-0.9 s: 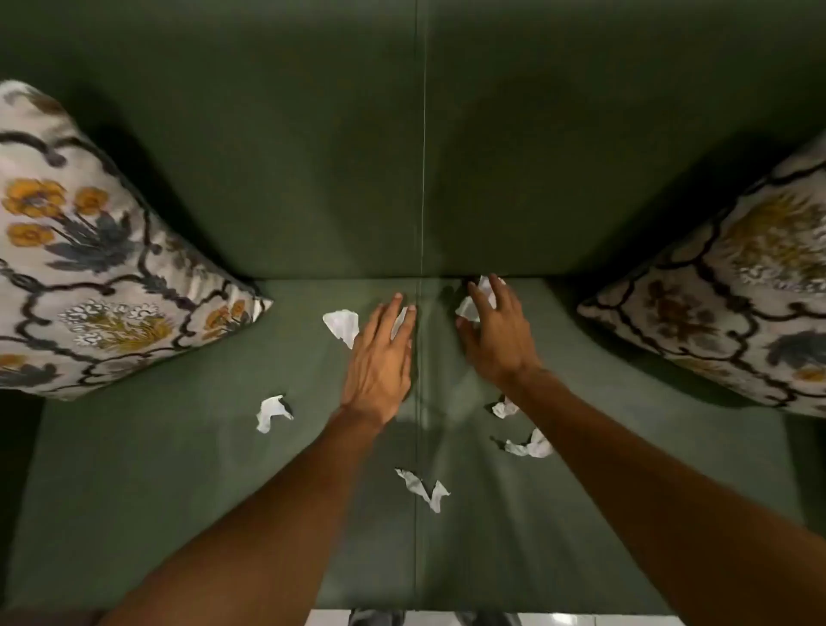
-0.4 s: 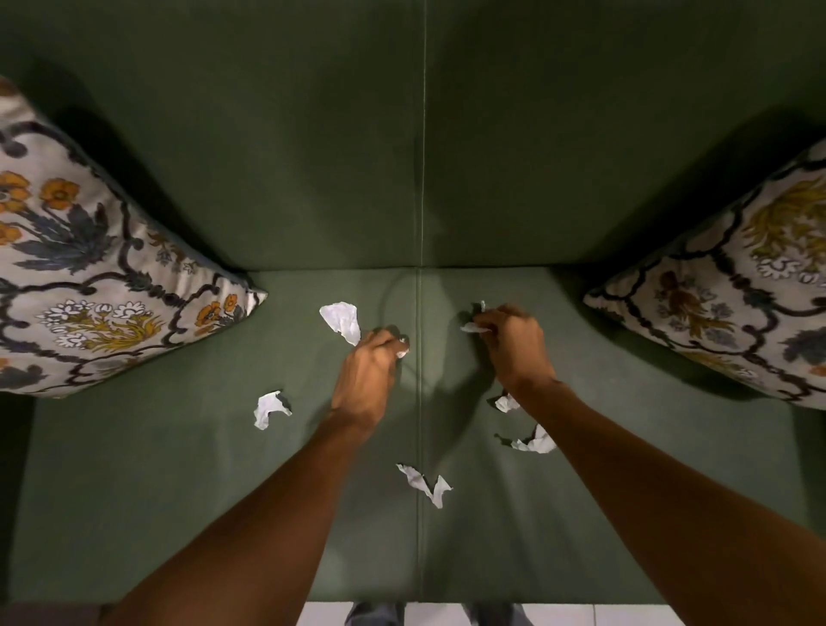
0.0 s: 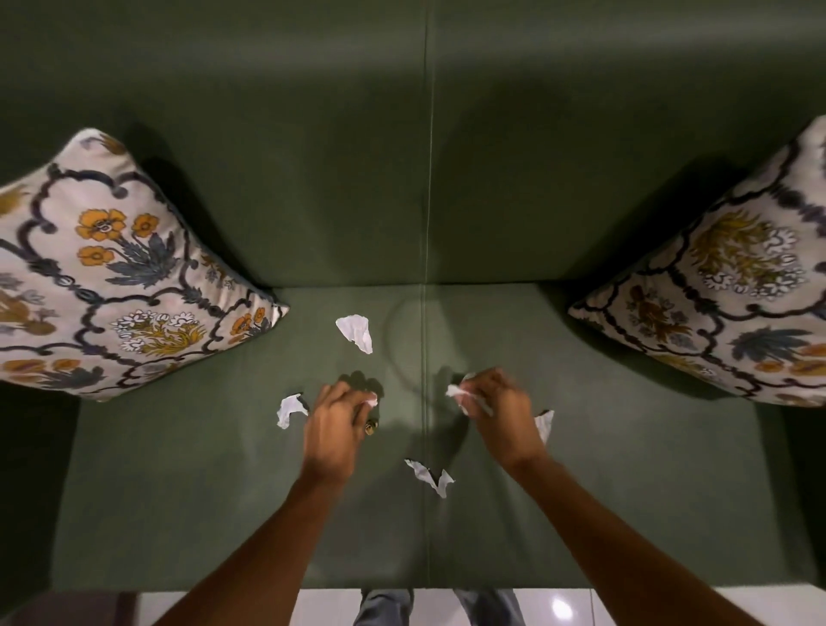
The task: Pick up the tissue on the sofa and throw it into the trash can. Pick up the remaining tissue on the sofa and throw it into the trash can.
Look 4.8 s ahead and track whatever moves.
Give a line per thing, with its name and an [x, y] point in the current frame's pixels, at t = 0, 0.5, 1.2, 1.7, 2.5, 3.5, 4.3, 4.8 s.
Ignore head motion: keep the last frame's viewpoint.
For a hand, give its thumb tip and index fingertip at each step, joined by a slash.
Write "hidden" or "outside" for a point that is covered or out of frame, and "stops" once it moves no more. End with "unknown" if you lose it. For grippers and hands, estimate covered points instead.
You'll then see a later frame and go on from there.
crumpled white tissue: [372, 401] [377, 440] [329, 483] outside hidden hidden hidden hidden
crumpled white tissue: [461, 395] [489, 417] [387, 444] outside hidden hidden hidden hidden
crumpled white tissue: [504, 401] [505, 401] [397, 471] outside hidden hidden hidden hidden
crumpled white tissue: [290, 409] [290, 409] [290, 409] [290, 409] [290, 409] [290, 409] [290, 409] [366, 358]
twisted white tissue: [431, 479] [431, 479] [431, 479] [431, 479] [431, 479] [431, 479] [424, 476] [484, 424]
left hand: [367, 405]/[371, 399] [368, 446]/[375, 443] [324, 493]/[330, 482] outside outside outside [302, 442]/[292, 393] [350, 361]/[355, 356]
right hand: [457, 398]/[459, 396] [490, 421]/[493, 412] [396, 447]/[391, 455] outside outside outside [424, 483]/[420, 476] [493, 439]/[488, 428]

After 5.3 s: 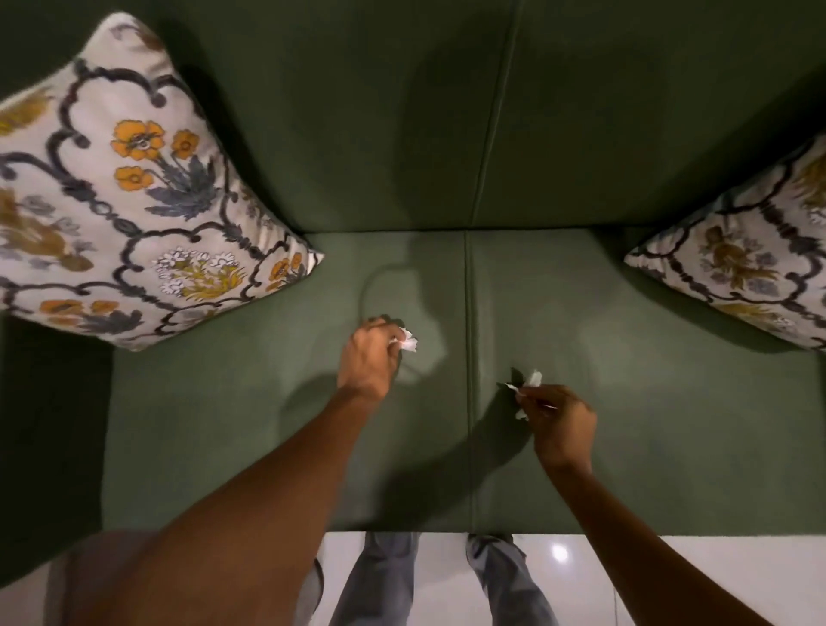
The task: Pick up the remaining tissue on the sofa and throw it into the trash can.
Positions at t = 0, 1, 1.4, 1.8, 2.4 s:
twisted white tissue: [519, 392] outside outside outside hidden
crumpled white tissue: [405, 338] outside outside hidden hidden
crumpled white tissue: [530, 387] outside outside outside hidden
left hand: [395, 349]/[405, 341] outside outside outside outside
right hand: [524, 403]/[523, 396] outside outside outside outside

